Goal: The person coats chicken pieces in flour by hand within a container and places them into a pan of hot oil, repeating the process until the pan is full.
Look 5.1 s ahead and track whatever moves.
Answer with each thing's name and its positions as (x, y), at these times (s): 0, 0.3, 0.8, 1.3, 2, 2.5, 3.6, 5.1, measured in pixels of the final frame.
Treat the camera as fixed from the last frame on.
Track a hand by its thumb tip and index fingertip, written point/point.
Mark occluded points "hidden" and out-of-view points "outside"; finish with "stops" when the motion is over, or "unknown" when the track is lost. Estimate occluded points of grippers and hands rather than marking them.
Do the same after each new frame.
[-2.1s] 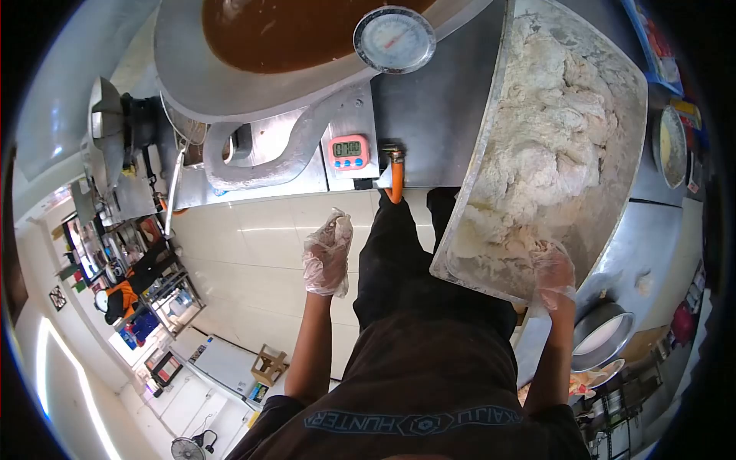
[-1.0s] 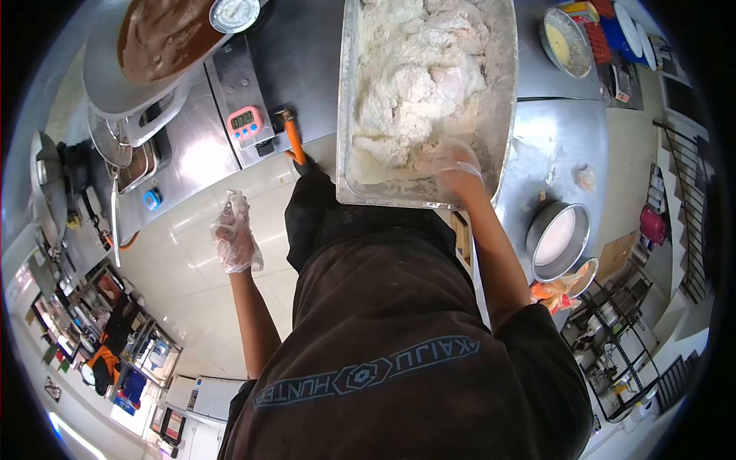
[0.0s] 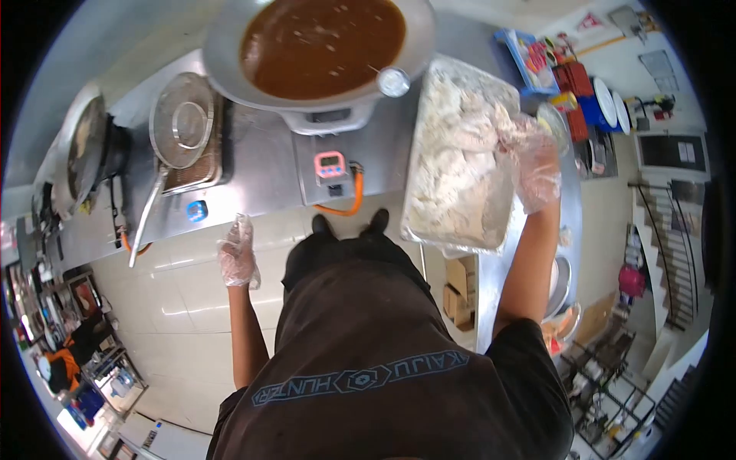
floured chicken piece: (504, 124) (332, 44) hidden hidden hidden hidden hidden hidden
floured chicken piece: hidden hidden hidden hidden (466, 221) (485, 136) hidden hidden
floured chicken piece: hidden hidden hidden hidden hidden hidden (469, 167) (465, 68)
left hand: (249, 227)/(239, 222) (221, 243)/(213, 233) (218, 258)/(215, 254) (288, 289)/(289, 298) (313, 318)/(315, 328) (310, 317)/(306, 312) (325, 336)/(320, 329) (316, 324)/(312, 316)
right hand: (500, 130)/(503, 124) (335, 33)/(343, 28) outside (465, 219)/(469, 219) (474, 226)/(477, 223) (497, 135)/(496, 124) (466, 163)/(468, 162) (503, 31)/(498, 30)

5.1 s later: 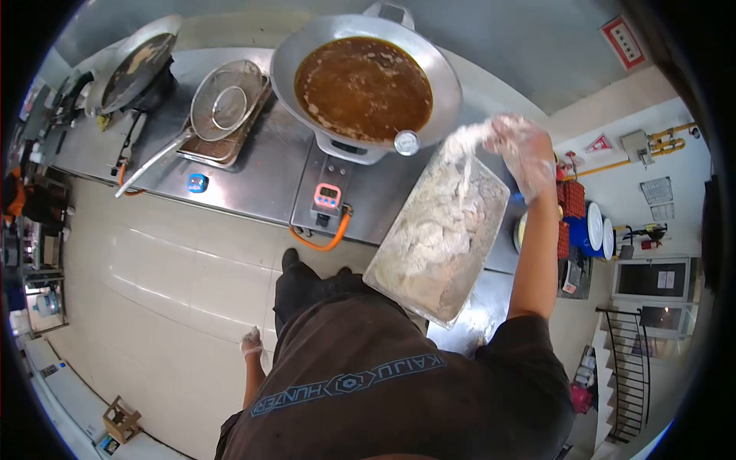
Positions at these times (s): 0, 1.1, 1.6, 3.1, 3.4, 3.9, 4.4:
floured chicken piece: hidden hidden hidden (491, 171) (436, 85) (402, 60) hidden
left hand: (255, 337)/(254, 329) (262, 294)/(261, 284) (329, 219)/(327, 204) (251, 308)/(241, 311) (247, 330)/(241, 327) (250, 359)/(249, 361) (249, 324)/(244, 318)
right hand: (500, 121)/(498, 120) (493, 210)/(498, 202) (486, 270)/(490, 264) (511, 172)/(514, 175) (448, 78)/(455, 79) (411, 47)/(410, 44) (491, 208)/(490, 207)

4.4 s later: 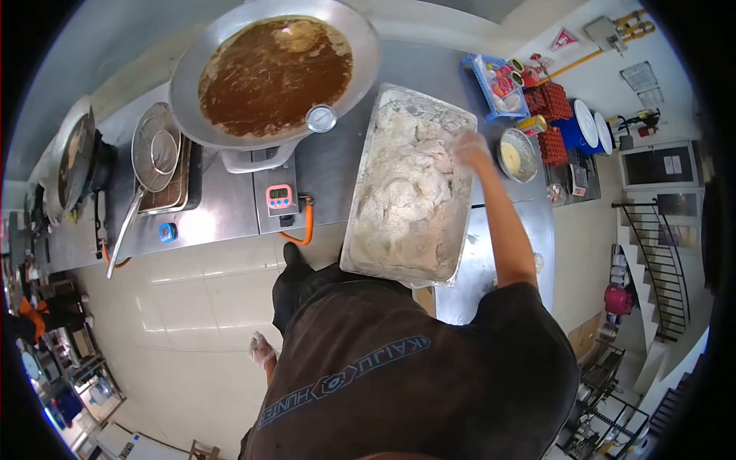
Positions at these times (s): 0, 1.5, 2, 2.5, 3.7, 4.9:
floured chicken piece: hidden (441, 173) (303, 71) hidden hidden hidden
left hand: (262, 339)/(257, 335) (259, 328)/(256, 332) (257, 342)/(252, 340) (267, 350)/(265, 350) (266, 341)/(269, 348) (244, 346)/(243, 346)
right hand: (456, 145)/(456, 144) (450, 180)/(452, 170) (302, 68)/(312, 56) (448, 102)/(457, 99) (447, 200)/(445, 190) (424, 163)/(431, 160)

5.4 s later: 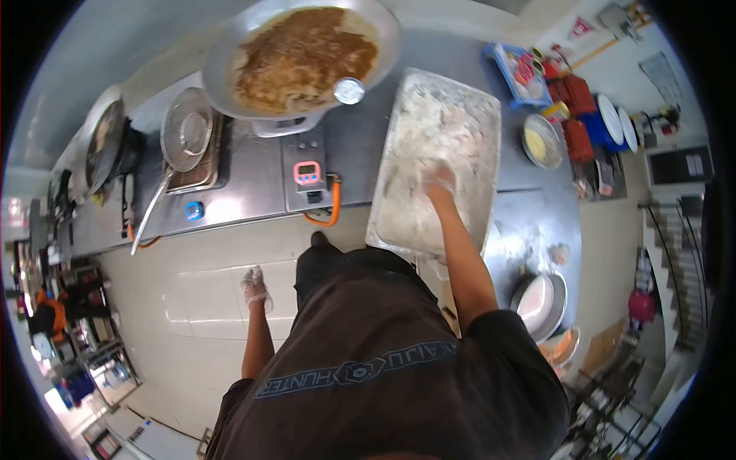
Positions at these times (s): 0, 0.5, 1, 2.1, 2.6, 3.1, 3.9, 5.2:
floured chicken piece: (430, 172) (439, 131) (241, 38) hidden hidden hidden hidden hidden
left hand: (257, 281)/(257, 267) (284, 339)/(283, 338) (247, 320)/(242, 314) (256, 294)/(256, 299) (281, 297)/(276, 296) (285, 316)/(282, 321) (288, 323)/(287, 320) (249, 313)/(249, 313)
right hand: (423, 167)/(431, 166) (446, 125)/(457, 111) (241, 34)/(253, 26) (453, 200)/(453, 193) (451, 201)/(450, 193) (467, 215)/(466, 210) (467, 202)/(470, 193) (315, 35)/(328, 28)

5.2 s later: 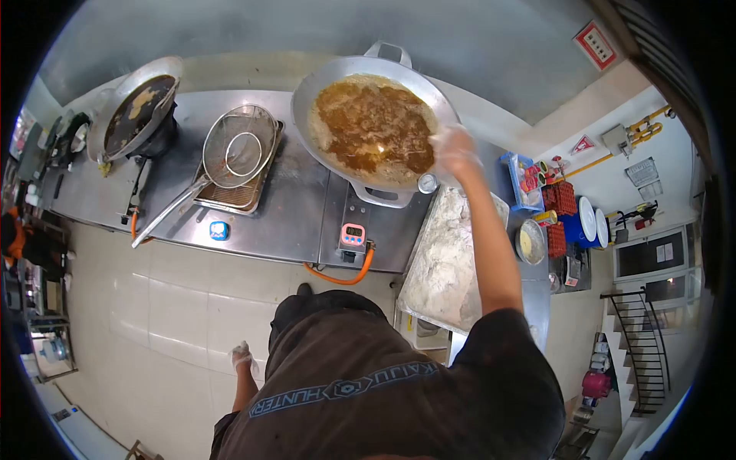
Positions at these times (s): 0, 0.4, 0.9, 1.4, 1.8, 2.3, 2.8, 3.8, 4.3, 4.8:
floured chicken piece: hidden hidden hidden hidden (448, 275) (468, 279) (478, 282) (488, 267) (495, 194) (424, 114)
left hand: (246, 347)/(245, 347) (272, 343)/(269, 350) (292, 333)/(286, 339) (291, 368)/(288, 371) (283, 346)/(282, 342) (305, 285)/(310, 271) (351, 258)/(351, 261) stops
right hand: (439, 139)/(445, 135) (465, 287)/(464, 284) (452, 277)/(454, 277) (441, 266)/(443, 263) (448, 278)/(452, 273) (474, 279)/(476, 277) (484, 287)/(487, 284) (493, 273)/(499, 268) (504, 201)/(512, 195) (428, 109)/(436, 106)

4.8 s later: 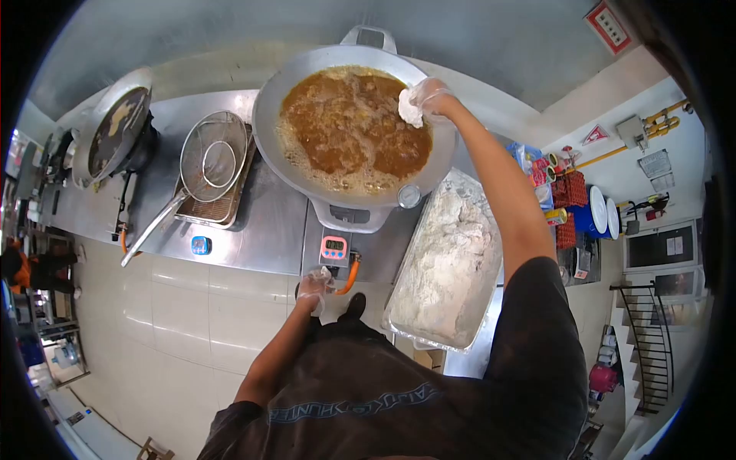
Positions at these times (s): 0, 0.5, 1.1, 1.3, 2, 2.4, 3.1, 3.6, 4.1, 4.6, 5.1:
floured chicken piece: hidden hidden hidden hidden (500, 252) (456, 288) (455, 288) (442, 298) (418, 308) stops
floured chicken piece: hidden hidden hidden hidden hidden hidden hidden hidden hidden (438, 299) (434, 317)
left hand: (329, 276)/(330, 276) (326, 275)/(329, 274) (270, 292)/(283, 289) (252, 319)/(263, 317) (257, 368)/(264, 375) (244, 344)/(249, 349) (252, 353)/(258, 357) (262, 359)/(267, 361) (264, 347)/(269, 349) (264, 357)/(268, 361) (274, 355)/(278, 359)
right hand: (413, 102)/(423, 98) (514, 202)/(518, 199) (483, 246)/(485, 242) (478, 242)/(480, 236) (512, 258)/(507, 256) (470, 295)/(470, 289) (400, 316)/(398, 312) (446, 300)/(441, 294) (426, 311)/(425, 303) (446, 285)/(450, 277) (447, 321)/(442, 312)

